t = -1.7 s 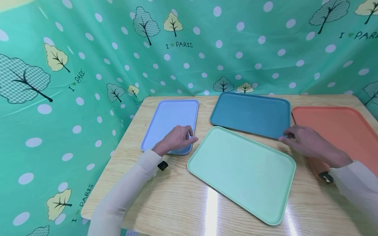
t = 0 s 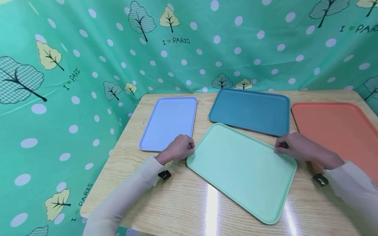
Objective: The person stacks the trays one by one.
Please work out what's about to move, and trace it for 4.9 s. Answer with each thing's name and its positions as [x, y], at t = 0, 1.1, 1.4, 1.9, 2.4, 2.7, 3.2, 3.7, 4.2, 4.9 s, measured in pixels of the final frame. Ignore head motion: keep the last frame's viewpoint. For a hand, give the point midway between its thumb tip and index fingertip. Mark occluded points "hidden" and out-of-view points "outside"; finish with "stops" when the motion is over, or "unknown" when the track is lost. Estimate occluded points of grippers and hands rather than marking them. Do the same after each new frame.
mint green tray: [242, 170] [244, 174] [245, 175] [245, 175] [241, 172] [237, 171] [231, 169] [229, 168] [227, 167] [224, 166]
left hand: [192, 151] [197, 142] [200, 140] [204, 135] [206, 131] [207, 129] [209, 125] [209, 123] [211, 122] [212, 121]
right hand: [276, 153] [282, 168] [279, 167] [269, 160] [264, 155] [260, 152] [255, 150] stops

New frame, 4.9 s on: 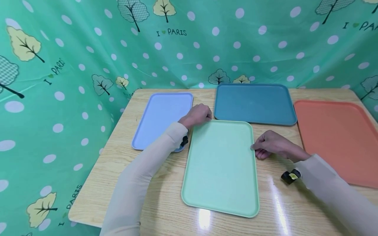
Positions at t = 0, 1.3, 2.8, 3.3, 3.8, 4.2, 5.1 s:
teal tray: [255, 104] [255, 104] [254, 103] [254, 101] [253, 101] [250, 104] [240, 118]
left hand: [209, 120] [210, 119] [211, 105] [212, 103] [209, 103] [204, 105] [194, 109]
right hand: [252, 151] [258, 145] [289, 127] [292, 122] [295, 119] [290, 127] [269, 150]

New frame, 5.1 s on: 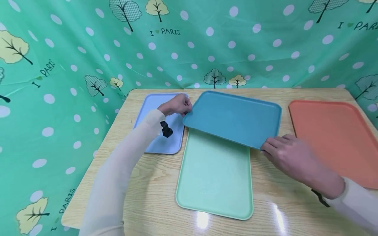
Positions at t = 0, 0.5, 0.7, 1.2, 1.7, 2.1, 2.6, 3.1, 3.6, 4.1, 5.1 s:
teal tray: [234, 119] [229, 130] [227, 134] [224, 136] [223, 137] [223, 138] [223, 138] [223, 139] [223, 139] [224, 139] [222, 145]
left hand: [188, 110] [186, 116] [185, 117] [184, 118] [183, 119] [182, 120] [183, 119] [176, 124] [173, 130] [174, 129] [175, 122]
right hand: [263, 152] [252, 170] [247, 176] [239, 181] [235, 185] [234, 186] [233, 187] [240, 152] [252, 120] [252, 121] [254, 136]

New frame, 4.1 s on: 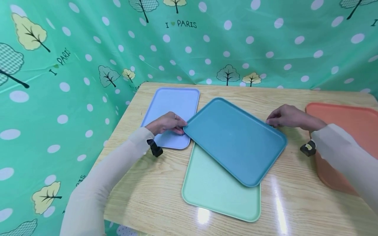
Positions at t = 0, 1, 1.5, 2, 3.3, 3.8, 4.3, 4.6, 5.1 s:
teal tray: [236, 139] [234, 145] [229, 156] [229, 159] [225, 161] stops
left hand: [184, 125] [186, 118] [188, 116] [195, 114] [207, 112] [207, 114] stops
right hand: [266, 122] [268, 137] [266, 161] [264, 164] [258, 159] [259, 161] stops

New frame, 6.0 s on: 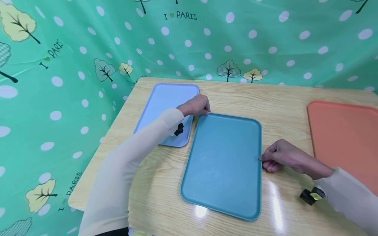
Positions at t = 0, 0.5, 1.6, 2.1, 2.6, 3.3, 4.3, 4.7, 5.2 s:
teal tray: [224, 163] [218, 167] stops
lavender tray: [168, 111] [168, 111] [168, 111] [168, 111] [168, 114] [168, 114] [169, 112] [181, 107] [203, 105]
left hand: [207, 113] [201, 111] [153, 105] [143, 105] [139, 106] [141, 108] [141, 105] [152, 100] [173, 97]
right hand: [260, 163] [261, 154] [206, 109] [194, 107] [191, 106] [190, 108] [194, 104] [208, 99] [232, 99]

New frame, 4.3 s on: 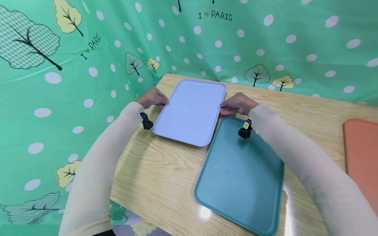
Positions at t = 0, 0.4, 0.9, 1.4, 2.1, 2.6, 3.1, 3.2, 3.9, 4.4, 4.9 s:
lavender tray: [191, 111] [205, 108] [228, 108] [246, 113] [255, 122] [256, 125] [255, 130] [255, 131] [253, 139] [251, 149] [249, 156]
left hand: [165, 102] [177, 98] [198, 98] [215, 101] [224, 108] [225, 111] [223, 115] [223, 116] [221, 125] [217, 133] [214, 140]
right hand: [219, 106] [235, 103] [261, 105] [281, 110] [291, 120] [293, 124] [291, 128] [292, 129] [290, 138] [289, 146] [288, 155]

